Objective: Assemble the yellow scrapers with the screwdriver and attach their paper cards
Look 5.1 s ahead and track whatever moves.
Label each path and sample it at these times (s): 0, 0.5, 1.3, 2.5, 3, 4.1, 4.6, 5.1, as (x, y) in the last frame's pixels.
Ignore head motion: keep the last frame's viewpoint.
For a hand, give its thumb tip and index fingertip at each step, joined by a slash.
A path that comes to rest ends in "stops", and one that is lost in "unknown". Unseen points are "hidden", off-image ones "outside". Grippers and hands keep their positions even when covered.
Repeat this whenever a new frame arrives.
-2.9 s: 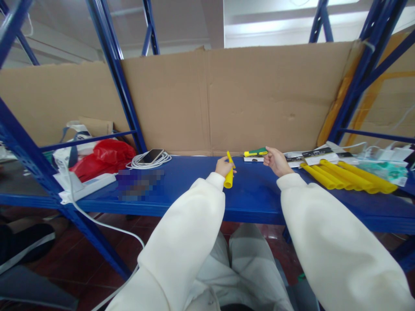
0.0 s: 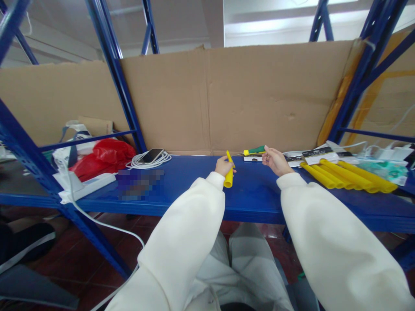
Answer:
green and yellow screwdriver: (252, 151) (252, 152) (253, 153) (253, 154) (253, 154) (257, 159) (258, 160) (266, 166)
right hand: (261, 144)/(266, 151) (260, 146)/(262, 149) (261, 144)/(263, 151) (260, 143)/(266, 153) (260, 144)/(266, 153) (262, 147)/(268, 153) (263, 148)/(268, 154) (274, 157)/(271, 163)

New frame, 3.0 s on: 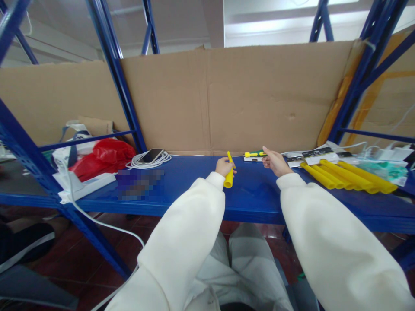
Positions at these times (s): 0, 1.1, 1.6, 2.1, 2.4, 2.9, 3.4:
green and yellow screwdriver: (253, 155) (257, 159) (258, 160) (266, 166) stops
right hand: (260, 145)/(266, 154) (262, 147)/(268, 153) (263, 148)/(268, 154) (274, 158)/(271, 163) (276, 161)/(275, 164) (279, 162)/(276, 167) (279, 164)/(275, 167)

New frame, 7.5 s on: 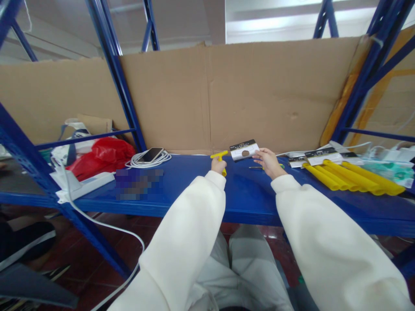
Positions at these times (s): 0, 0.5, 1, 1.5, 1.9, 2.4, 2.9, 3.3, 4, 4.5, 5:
yellow scraper: (221, 162) (221, 159) (215, 158) (213, 157) (230, 159) (239, 165) (245, 170) (248, 169) (250, 171) stops
black and white paper card: (244, 150) (240, 151) (239, 151) (236, 153) (233, 154) (234, 154) (236, 152) (238, 150) (237, 154) (234, 154) (232, 157)
left hand: (225, 163)/(220, 154) (223, 157)/(224, 150) (212, 154)/(207, 150) (214, 151)/(214, 151) (226, 154)/(225, 151) (232, 155)/(229, 156) (230, 154)/(232, 155) (225, 145)/(233, 152) (235, 156)/(233, 156) (232, 156)/(229, 157) (230, 157)/(229, 156)
right hand: (253, 151)/(257, 151) (249, 151)/(255, 152) (249, 150)/(254, 151) (245, 152)/(250, 153) (243, 156)/(248, 157) (243, 156)/(246, 156) (244, 154)/(248, 155) (247, 153)/(251, 153) (246, 156)/(249, 154) (244, 158)/(249, 158) (238, 166)/(240, 161)

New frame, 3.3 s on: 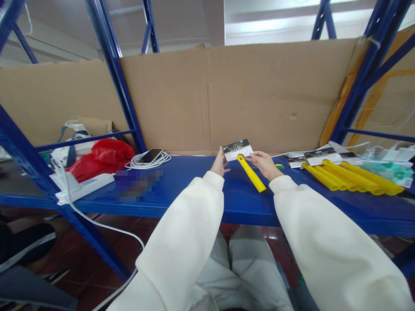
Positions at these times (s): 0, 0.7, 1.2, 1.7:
black and white paper card: (237, 150) (237, 154) (234, 155) (232, 158)
left hand: (224, 146)/(232, 152) (234, 156)/(232, 156) (231, 157)/(228, 157) (230, 158)/(228, 156)
right hand: (247, 154)/(250, 154) (245, 156)/(248, 155) (243, 158)/(248, 158) (237, 167)/(240, 162)

